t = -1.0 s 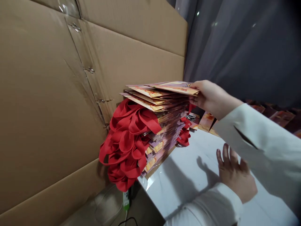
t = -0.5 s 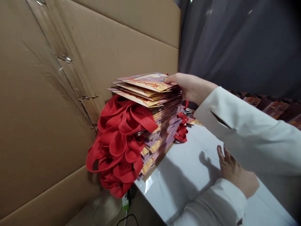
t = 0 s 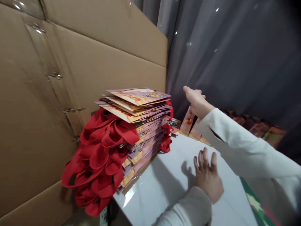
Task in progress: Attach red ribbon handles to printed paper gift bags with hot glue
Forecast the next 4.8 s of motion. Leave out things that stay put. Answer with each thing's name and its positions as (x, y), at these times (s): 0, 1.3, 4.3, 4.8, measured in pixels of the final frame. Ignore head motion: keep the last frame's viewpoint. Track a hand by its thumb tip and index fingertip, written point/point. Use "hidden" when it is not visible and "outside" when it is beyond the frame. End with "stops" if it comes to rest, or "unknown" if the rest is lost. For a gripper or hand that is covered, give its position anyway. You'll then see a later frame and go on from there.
open pink zebra-print gift bag: hidden (274, 174) hidden (215, 150)
left hand: (216, 177)/(214, 155) (244, 194)/(260, 192) unknown
right hand: (190, 88)/(197, 91) (249, 192)/(241, 162) (235, 187)/(230, 193) (239, 190)/(237, 196)

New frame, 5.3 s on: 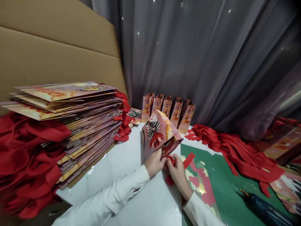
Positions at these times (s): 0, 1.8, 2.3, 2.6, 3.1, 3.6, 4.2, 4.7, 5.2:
open pink zebra-print gift bag: (160, 133) (159, 134) (156, 130) (157, 133) (158, 139) (157, 140) (159, 140) stops
red ribbon handle: (181, 166) (179, 169) (180, 182) (179, 184) (178, 188) (177, 196) (175, 201) (175, 206) (176, 207)
left hand: (164, 158)/(165, 145) (167, 153)/(167, 146) (164, 147)/(163, 139) unknown
right hand: (168, 158)/(168, 162) (165, 161)/(167, 167) (200, 216)/outside unknown

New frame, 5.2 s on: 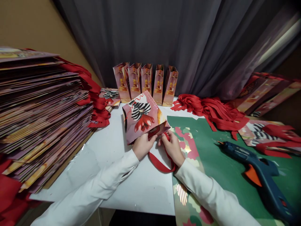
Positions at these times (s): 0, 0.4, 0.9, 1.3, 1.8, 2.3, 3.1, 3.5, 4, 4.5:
open pink zebra-print gift bag: (144, 117) (144, 117) (147, 118) (151, 118) (154, 123) (156, 124) (160, 122) (157, 120) stops
red ribbon handle: (166, 170) (166, 171) (166, 172) (167, 173) (167, 187) (169, 190) (165, 183) (177, 167) (166, 187) (168, 188)
left hand: (155, 135)/(154, 129) (155, 135)/(153, 131) (157, 137)/(156, 137) (156, 140)/(155, 138) (152, 143)/(157, 140) (160, 160)/(165, 155) (145, 159)/(162, 152) stops
right hand: (162, 133)/(161, 136) (161, 133)/(160, 134) (160, 134)/(161, 145) (165, 133)/(166, 140) (171, 132)/(163, 123) (170, 129)/(164, 123) (169, 154)/(163, 152) (156, 186)/(151, 171) (168, 175)/(166, 155) (174, 172)/(172, 156)

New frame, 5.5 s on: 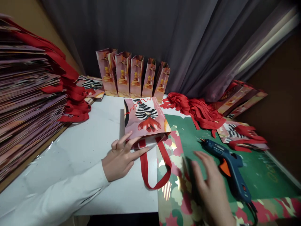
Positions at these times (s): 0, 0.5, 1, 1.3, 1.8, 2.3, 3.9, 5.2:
blue hot glue gun: (228, 159) (229, 158) (218, 160) (177, 148) (165, 147) (163, 149) (180, 142) (193, 148)
left hand: (129, 157)/(149, 148) (129, 157)/(148, 149) (128, 161)/(148, 151) (126, 163)/(146, 153) (126, 166)/(144, 154) (126, 167)/(144, 154) (134, 167)/(148, 153) (127, 167)/(148, 153)
right hand: (195, 164)/(194, 152) (227, 164)/(235, 169) (207, 176)/(204, 171) (182, 158)/(176, 151) (170, 153)/(168, 151) (166, 155)/(168, 153) (189, 144)/(185, 149) (186, 157)/(188, 155)

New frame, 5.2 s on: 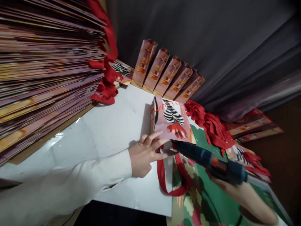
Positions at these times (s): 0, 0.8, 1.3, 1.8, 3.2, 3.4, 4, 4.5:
blue hot glue gun: (214, 163) (192, 149) (199, 150) (202, 150) hidden hidden (228, 160) (237, 178)
left hand: (147, 163)/(170, 155) (146, 162)/(169, 155) (146, 161)/(168, 156) (147, 163)/(168, 157) (151, 165)/(170, 158) (150, 164)/(169, 158) (151, 161)/(169, 158) (159, 151)/(168, 150)
right hand: (206, 170)/(205, 168) (193, 158)/(192, 158) (198, 160)/(200, 157) (210, 159)/(218, 160) unknown

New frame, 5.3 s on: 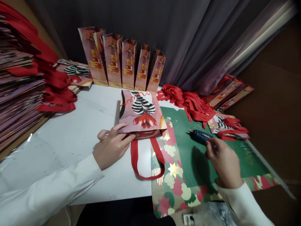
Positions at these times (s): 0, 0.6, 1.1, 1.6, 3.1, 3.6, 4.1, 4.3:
open pink zebra-print gift bag: (141, 113) (141, 113) (143, 115) (142, 114) (142, 114) (144, 113) (144, 120) (144, 120)
left hand: (129, 138)/(135, 136) (129, 139)/(134, 137) (130, 142)/(134, 144) (132, 141)/(135, 139) (123, 140)/(136, 135) (137, 145)/(134, 151) unknown
right hand: (206, 144)/(206, 143) (162, 140)/(163, 144) (160, 148)/(152, 139) (155, 139)/(151, 136) unknown

